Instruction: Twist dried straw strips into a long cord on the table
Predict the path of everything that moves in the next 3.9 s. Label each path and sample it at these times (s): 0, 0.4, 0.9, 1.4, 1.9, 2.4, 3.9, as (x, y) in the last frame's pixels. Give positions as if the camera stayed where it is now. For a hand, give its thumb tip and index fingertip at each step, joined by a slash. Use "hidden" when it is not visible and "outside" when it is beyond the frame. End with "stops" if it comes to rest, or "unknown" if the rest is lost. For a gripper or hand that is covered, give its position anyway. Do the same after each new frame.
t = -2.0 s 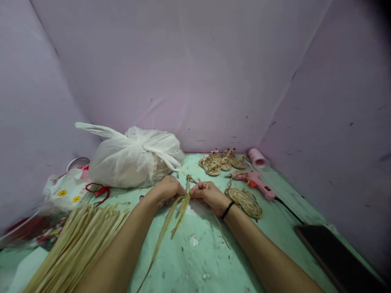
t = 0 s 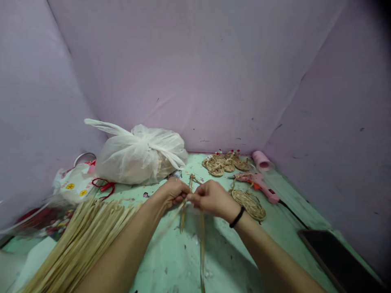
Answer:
twisted straw cord: (191, 194) (191, 194) (192, 189) (194, 185) (192, 196) (192, 192) (192, 184)
left hand: (192, 194)/(185, 193) (193, 194)/(187, 194) (189, 200)/(190, 201) (195, 202)/(196, 201) (192, 200)/(192, 202) unknown
right hand: (195, 195)/(197, 202) (192, 194)/(191, 196) (194, 198)/(195, 198) (195, 199)/(196, 195) (194, 201)/(194, 198) (195, 207)/(191, 211) (195, 200)/(195, 198)

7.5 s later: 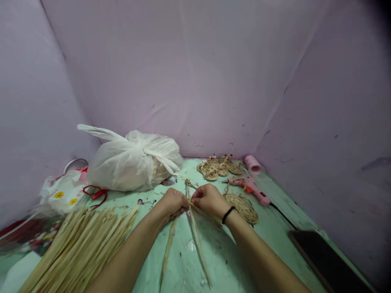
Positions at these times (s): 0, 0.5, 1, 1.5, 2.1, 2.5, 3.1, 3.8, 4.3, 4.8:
dried straw strip: (217, 225) (220, 234) (221, 236) (202, 240) (170, 237) (169, 243) hidden hidden hidden hidden
left hand: (189, 205)/(186, 207) (190, 204)/(189, 207) (191, 204)/(191, 208) (188, 205)/(187, 210) (189, 202)/(187, 206) (189, 204)/(186, 206) (188, 207)/(186, 206) (190, 205)/(186, 207) (184, 210)/(184, 211) (201, 218)/(200, 217)
right hand: (195, 203)/(193, 204) (194, 203)/(195, 203) (194, 205)/(194, 202) (188, 205)/(194, 202) (188, 204)/(195, 204) (189, 206)/(197, 203) (191, 205)/(194, 205) (190, 200)/(194, 206) (185, 205)/(195, 209) (192, 208)/(194, 206)

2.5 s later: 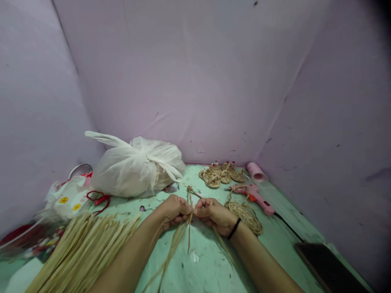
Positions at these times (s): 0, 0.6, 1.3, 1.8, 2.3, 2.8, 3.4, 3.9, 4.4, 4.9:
left hand: (192, 211)/(189, 213) (190, 215)/(188, 213) (192, 213)/(188, 214) (187, 217)/(186, 219) (204, 226)/(203, 225) (193, 218)/(196, 220) (194, 221)/(196, 230) (189, 237)/(189, 242) (186, 236)/(188, 240) (194, 219)/(195, 223)
right hand: (192, 213)/(199, 210) (193, 213)/(196, 212) (192, 207)/(197, 213) (187, 212)/(198, 217) (194, 215)/(196, 214) (193, 216)/(194, 216) (197, 219)/(199, 222) (197, 219)/(199, 221) (197, 219)/(198, 220) (197, 220)/(196, 220)

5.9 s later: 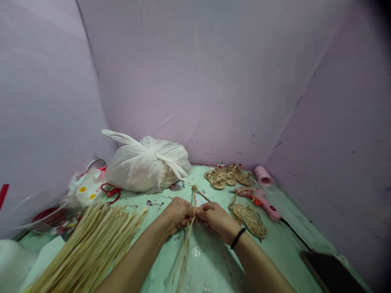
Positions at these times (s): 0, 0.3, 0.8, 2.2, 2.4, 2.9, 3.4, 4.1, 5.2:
twisted straw cord: (195, 208) (194, 209) (193, 203) (194, 212) (195, 212) (194, 214) (193, 205) (195, 209) (195, 216)
left hand: (195, 214)/(195, 216) (193, 218)/(191, 222) (205, 234)/(206, 229) (194, 219)/(191, 219) (194, 217)/(191, 218) (190, 222)/(192, 225) (191, 227)/(191, 225) (198, 220)/(200, 225) (196, 221)/(192, 221)
right hand: (196, 215)/(199, 217) (196, 216)/(200, 218) (198, 219)/(197, 218) (196, 222)/(202, 230) (202, 209)/(202, 212) (195, 221)/(196, 221) (196, 220)/(197, 222) (196, 219)/(199, 223) (205, 220)/(206, 227)

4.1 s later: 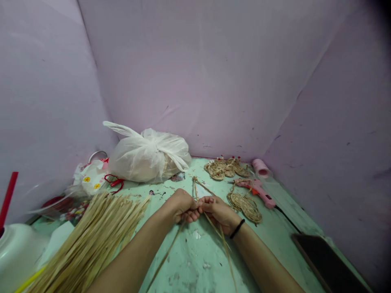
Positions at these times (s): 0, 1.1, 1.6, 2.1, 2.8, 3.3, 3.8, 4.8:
twisted straw cord: (195, 197) (196, 204) (198, 203) (196, 204) stops
dried straw strip: hidden hidden hidden (129, 236) (237, 220) (217, 228) (219, 234) (192, 246)
left hand: (199, 207)/(201, 211) (197, 208)/(193, 208) (199, 214)/(200, 212) unknown
right hand: (197, 206)/(199, 210) (205, 207)/(206, 213) (199, 200)/(198, 204) (146, 200)/(149, 207) (204, 191)/(207, 194) (201, 209)/(202, 213) (200, 209)/(200, 211) (197, 210)/(202, 213)

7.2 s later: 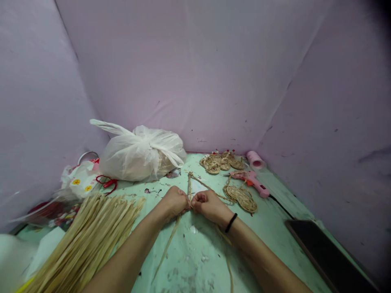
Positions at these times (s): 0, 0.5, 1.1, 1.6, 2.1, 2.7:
twisted straw cord: (190, 200) (193, 200) (193, 200) (191, 201) (192, 192) (192, 202)
left hand: (188, 208)/(189, 209) (192, 203)/(193, 207) (193, 205)/(192, 207) (185, 207)/(185, 210) (198, 210)/(193, 214) (192, 208)/(192, 211)

